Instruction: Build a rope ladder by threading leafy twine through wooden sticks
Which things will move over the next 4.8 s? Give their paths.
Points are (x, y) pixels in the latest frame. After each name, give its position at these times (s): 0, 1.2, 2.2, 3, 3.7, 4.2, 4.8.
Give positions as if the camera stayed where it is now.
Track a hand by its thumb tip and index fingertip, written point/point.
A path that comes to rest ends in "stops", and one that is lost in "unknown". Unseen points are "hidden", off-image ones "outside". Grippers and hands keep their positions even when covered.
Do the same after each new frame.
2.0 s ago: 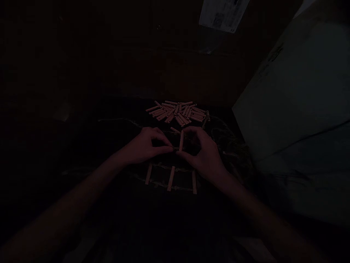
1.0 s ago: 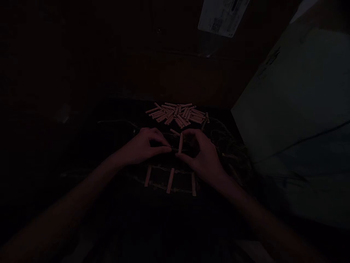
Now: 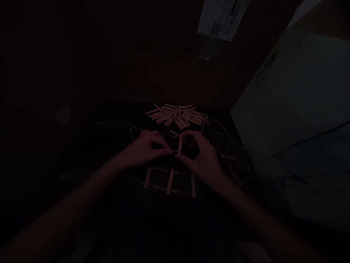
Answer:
leafy twine: (174, 152) (175, 151) (175, 150) (175, 151) (173, 153) (171, 153) (167, 145)
left hand: (174, 153)/(172, 154) (174, 153)/(174, 152) (175, 152)/(174, 150) (175, 153)/(175, 155) (177, 154)/(176, 129) (170, 151)/(175, 143) (165, 143)/(165, 145)
right hand: (178, 154)/(182, 138) (179, 153)/(183, 136) (179, 153)/(183, 136) (180, 153)/(183, 136) (175, 157)/(180, 134) (190, 161)/(185, 136) (189, 163)/(186, 141)

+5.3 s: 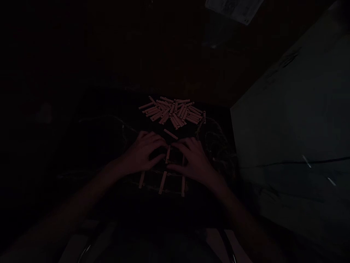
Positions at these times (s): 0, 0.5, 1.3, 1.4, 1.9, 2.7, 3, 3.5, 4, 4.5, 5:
wooden stick rung: (184, 159) (184, 159) (184, 159) (184, 159) (184, 159) (185, 159) (185, 160) (186, 163) stops
leafy twine: (165, 148) (164, 148) (166, 146) (166, 147) (166, 145) (176, 151) (177, 153) (178, 155) stops
left hand: (164, 155)/(168, 150) (161, 158)/(160, 158) (167, 148)/(166, 147) (167, 148)/(166, 147) (165, 147)/(168, 143) (171, 180)/(173, 161) (171, 180)/(172, 164) (171, 181)/(173, 168) stops
right hand: (168, 167)/(171, 146) (166, 164)/(170, 147) (163, 166)/(169, 146) (163, 166)/(169, 146) (168, 165)/(172, 141) (181, 190)/(182, 163) (180, 189)/(182, 164) (181, 190)/(182, 169) (184, 188)/(181, 172) (179, 209)/(183, 168) (181, 200)/(182, 170)

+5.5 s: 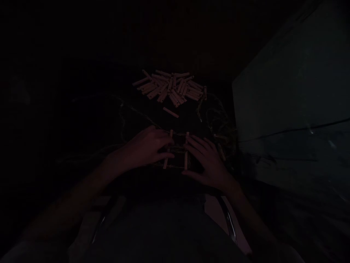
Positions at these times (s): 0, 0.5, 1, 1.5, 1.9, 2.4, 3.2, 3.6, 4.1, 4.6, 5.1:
left hand: (173, 156)/(172, 146) (164, 163)/(173, 155) (167, 163)/(172, 154) (170, 157)/(174, 150) (171, 160)/(173, 158) (171, 161)/(172, 158) (172, 154)/(174, 143) (172, 154)/(174, 144) (172, 154)/(175, 144) (173, 148)/(175, 139) (175, 137)/(175, 131)
right hand: (183, 172)/(183, 145) (183, 172)/(183, 145) (183, 172)/(183, 145) (184, 172)/(183, 145) (184, 172)/(183, 145) (184, 172)/(183, 146) (184, 172)/(183, 145) (183, 172)/(183, 145) (183, 172)/(183, 145) (184, 171)/(185, 144) (180, 134)/(178, 133)

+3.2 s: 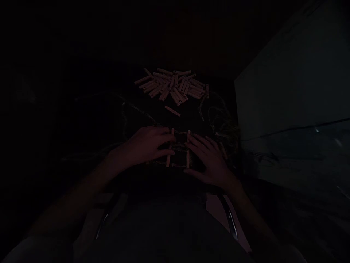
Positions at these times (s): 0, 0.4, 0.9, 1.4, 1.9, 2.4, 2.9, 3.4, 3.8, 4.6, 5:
leafy twine: (180, 133) (180, 133) (180, 133) (180, 133) (179, 132) (178, 132) (178, 131) (178, 132) (180, 130) (178, 142) (177, 143)
left hand: (173, 152)/(175, 141) (173, 152)/(176, 142) (174, 152)/(176, 142) (174, 147)/(177, 138) (177, 135)/(177, 129) (176, 133)/(175, 131) (174, 133)/(175, 132) (173, 133)/(174, 132) (175, 134)/(177, 130) (174, 147)/(174, 144) (175, 141)/(175, 139)
right hand: (185, 170)/(185, 143) (185, 170)/(185, 143) (185, 170)/(185, 143) (186, 169)/(187, 142) (181, 132)/(180, 131) (181, 133)/(179, 133) (182, 133)/(181, 133) (182, 133)/(181, 133) (183, 132)/(181, 130) (179, 145)/(180, 145) (180, 143)/(182, 142)

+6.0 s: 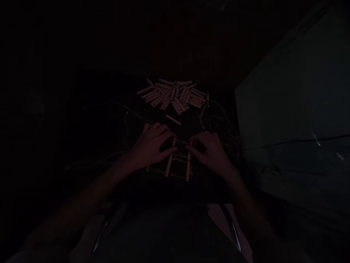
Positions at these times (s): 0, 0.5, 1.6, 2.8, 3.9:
left hand: (176, 148)/(175, 138) (169, 158)/(177, 155) (173, 159)/(174, 155) stops
right hand: (188, 146)/(190, 142) (187, 186)/(188, 160) (186, 181)/(187, 159) (186, 181)/(186, 160) (186, 166)/(186, 153)

